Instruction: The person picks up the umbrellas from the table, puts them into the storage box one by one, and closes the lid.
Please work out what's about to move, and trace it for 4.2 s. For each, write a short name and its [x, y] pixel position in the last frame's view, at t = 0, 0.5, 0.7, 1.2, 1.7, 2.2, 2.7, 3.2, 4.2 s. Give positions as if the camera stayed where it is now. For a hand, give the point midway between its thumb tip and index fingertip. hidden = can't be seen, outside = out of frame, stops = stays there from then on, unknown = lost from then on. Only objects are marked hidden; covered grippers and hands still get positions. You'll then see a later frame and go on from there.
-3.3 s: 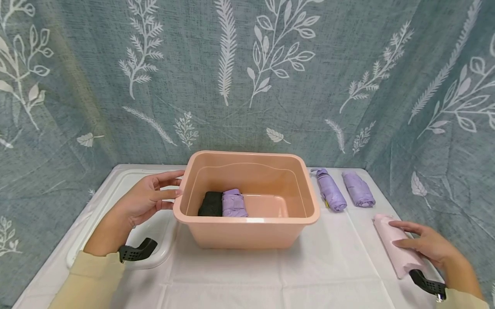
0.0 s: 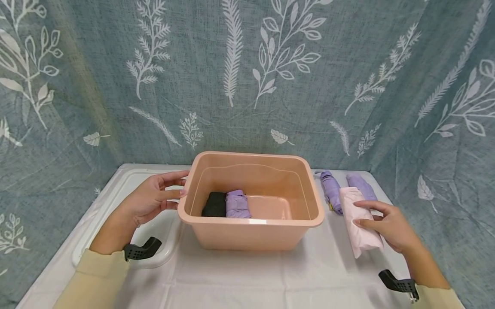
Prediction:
pink folded umbrella: [360, 221] [354, 210] [351, 205] [342, 189] [319, 178] [295, 174] [272, 180] [260, 191] [255, 204]
right hand: [340, 211] [334, 202] [332, 197] [324, 179] [301, 167] [277, 163] [254, 171] [243, 184] [243, 202]

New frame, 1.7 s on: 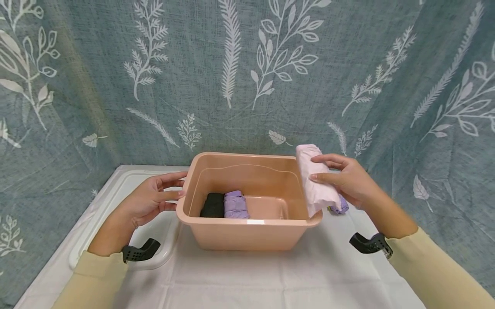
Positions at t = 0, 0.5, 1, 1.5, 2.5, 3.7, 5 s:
pink folded umbrella: [316, 179] [292, 175] [270, 182] [257, 192] [253, 205] [258, 207] [258, 207]
right hand: [299, 168] [275, 164] [252, 172] [241, 186] [241, 203] [247, 204] [258, 176]

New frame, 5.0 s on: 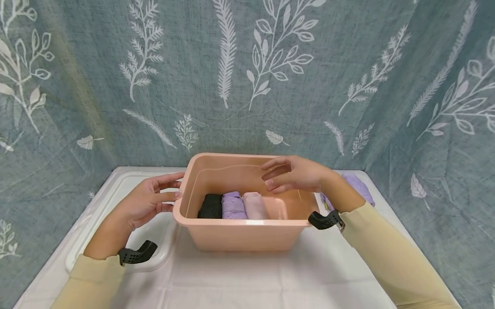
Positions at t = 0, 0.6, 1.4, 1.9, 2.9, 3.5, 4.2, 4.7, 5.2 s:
right hand: [255, 176] [289, 162] [328, 172] [345, 174] [342, 182] [340, 185] [338, 187] stops

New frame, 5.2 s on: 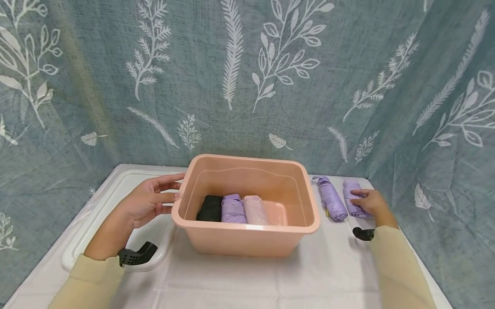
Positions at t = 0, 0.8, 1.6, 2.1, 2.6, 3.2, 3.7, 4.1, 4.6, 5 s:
lavender folded umbrella: [355, 198] [355, 198] [355, 203] [355, 205] [358, 205] [358, 197] [355, 190] [348, 187] [335, 181] [315, 178]
right hand: [339, 195] [340, 194] [337, 199] [338, 200] [339, 198] [343, 191] [340, 186] [332, 183] [320, 176] [299, 171]

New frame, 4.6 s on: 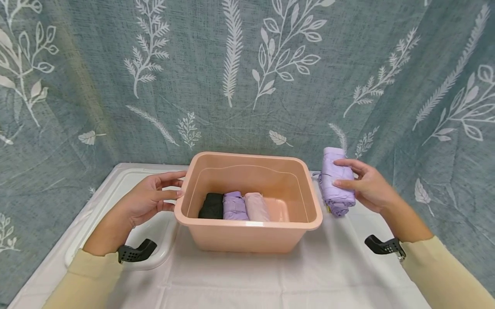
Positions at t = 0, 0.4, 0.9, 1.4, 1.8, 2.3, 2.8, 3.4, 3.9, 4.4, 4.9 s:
lavender folded umbrella: [336, 178] [317, 175] [289, 177] [274, 182] [268, 190] [266, 196] [264, 203] [270, 205] [274, 207] stops
right hand: [321, 172] [300, 168] [272, 170] [255, 175] [249, 182] [249, 190] [247, 200] [255, 202] [254, 197] [255, 189] [265, 179]

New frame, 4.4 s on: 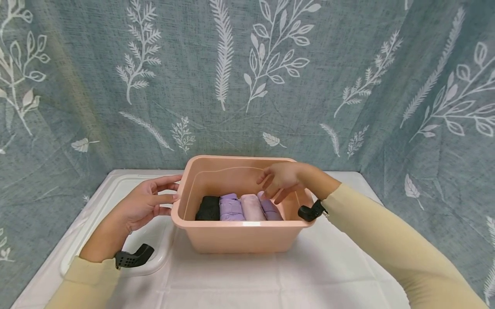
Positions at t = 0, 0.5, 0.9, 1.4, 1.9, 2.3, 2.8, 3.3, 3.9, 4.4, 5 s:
right hand: [250, 190] [259, 180] [273, 175] [300, 161] [323, 164] [321, 176] [310, 183] [308, 185] stops

